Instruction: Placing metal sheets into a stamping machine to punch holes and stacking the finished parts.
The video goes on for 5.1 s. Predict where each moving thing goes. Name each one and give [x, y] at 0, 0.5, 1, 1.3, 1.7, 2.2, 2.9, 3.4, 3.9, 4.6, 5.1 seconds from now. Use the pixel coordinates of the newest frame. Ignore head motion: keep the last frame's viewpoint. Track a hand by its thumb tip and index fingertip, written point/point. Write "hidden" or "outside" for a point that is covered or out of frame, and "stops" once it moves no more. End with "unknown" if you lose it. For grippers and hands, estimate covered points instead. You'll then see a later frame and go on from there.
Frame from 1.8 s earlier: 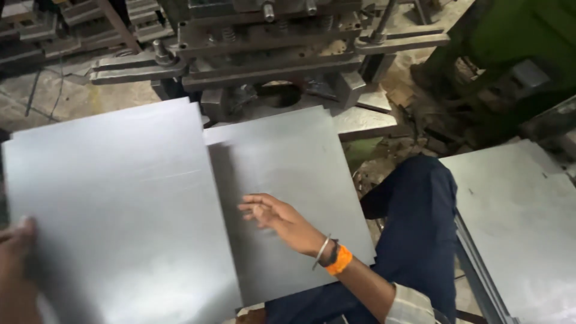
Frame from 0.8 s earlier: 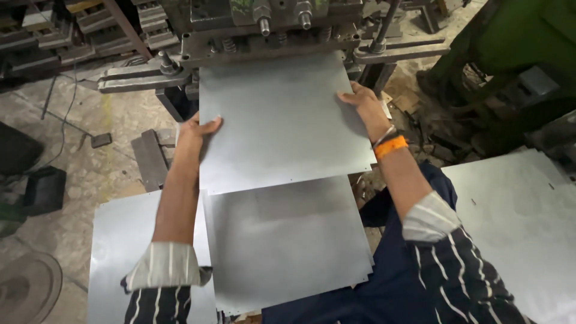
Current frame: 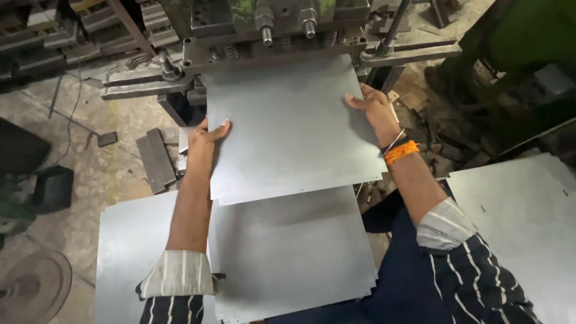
notched grey metal sheet: [290, 121] [290, 122] [291, 157] [298, 224] [287, 235] stops
notched grey metal sheet: [151, 257] [151, 257] [151, 257] [151, 257] [151, 257] [144, 295] [223, 234] [297, 178] [287, 135] [287, 129] [286, 126]
left hand: [231, 124]/[224, 116] [232, 124]/[225, 118] [240, 183]/[217, 169] [238, 246]/[225, 230] [177, 236]/[157, 230] [99, 285]/[77, 313] [127, 210]/[153, 213] [240, 194]/[219, 166] [231, 132]/[221, 121] [230, 129]/[220, 117] [230, 127]/[218, 115]
right hand: [342, 98]/[343, 88] [342, 100]/[345, 89] [357, 146]/[358, 127] [353, 214]/[357, 191] [244, 236]/[234, 218] [170, 281]/[165, 260] [297, 213]/[301, 191] [365, 158]/[368, 143] [344, 106]/[345, 96] [343, 100]/[345, 94] [341, 99]/[343, 94]

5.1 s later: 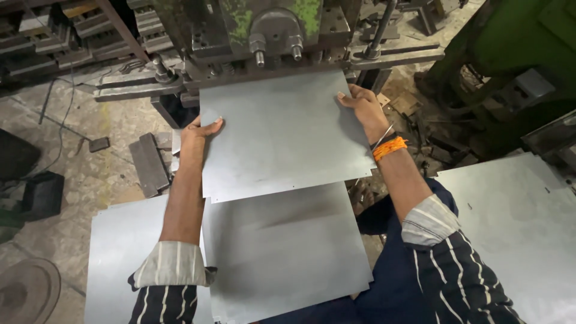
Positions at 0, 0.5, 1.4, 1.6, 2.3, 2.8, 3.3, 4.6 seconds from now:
notched grey metal sheet: [281, 121] [284, 168] [278, 233] stops
notched grey metal sheet: [144, 259] [144, 259] [144, 259] [134, 288] [85, 300] [246, 235] [287, 152] [281, 134]
left hand: [225, 124]/[213, 111] [228, 187]/[206, 170] [148, 242]/[118, 240] [101, 267]/[61, 306] outside/[2, 309] [170, 226]/[165, 212] [226, 163]/[220, 144] [223, 135]/[213, 124]
right hand: [335, 94]/[336, 90] [350, 154]/[353, 135] [184, 259]/[172, 247] [165, 275]/[155, 263] [241, 288]/[235, 267] [318, 223]/[326, 214] [345, 134]/[348, 118] [339, 110]/[339, 98]

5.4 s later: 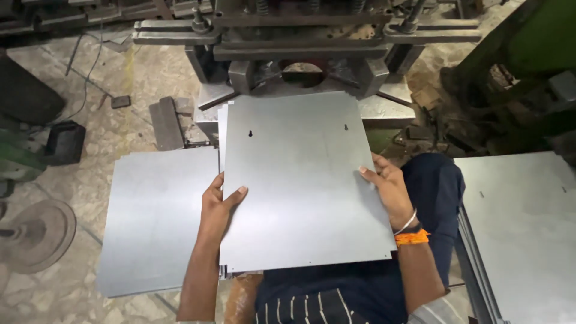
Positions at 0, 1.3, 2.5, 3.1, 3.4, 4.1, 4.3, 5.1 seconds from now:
notched grey metal sheet: [162, 221] [127, 207] [314, 102] [309, 73] [304, 74] [302, 76] [302, 76] [305, 80]
left hand: [242, 192]/[231, 174] [54, 185]/[47, 202] [255, 121]/[240, 100] [250, 75]/[241, 62] [242, 74]/[234, 62] [242, 77]/[232, 64] [238, 79]/[229, 68] [245, 76]/[238, 66]
right hand: [361, 171]/[363, 156] [216, 193]/[214, 175] [370, 85]/[372, 74] [363, 48]/[370, 38] [364, 53]/[367, 48] [359, 53]/[363, 51] [359, 52]/[363, 52] [360, 53]/[364, 47]

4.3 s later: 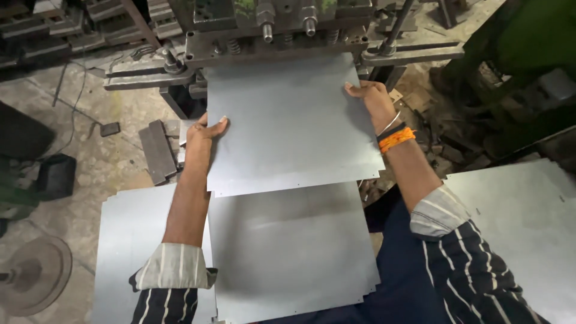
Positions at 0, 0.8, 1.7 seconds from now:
notched grey metal sheet: [288, 118] [293, 120] [264, 215]
left hand: [227, 123]/[218, 113] [234, 120]/[227, 111] [153, 219]/[138, 213]
right hand: [344, 88]/[349, 87] [347, 88]/[350, 81] [190, 231]/[187, 213]

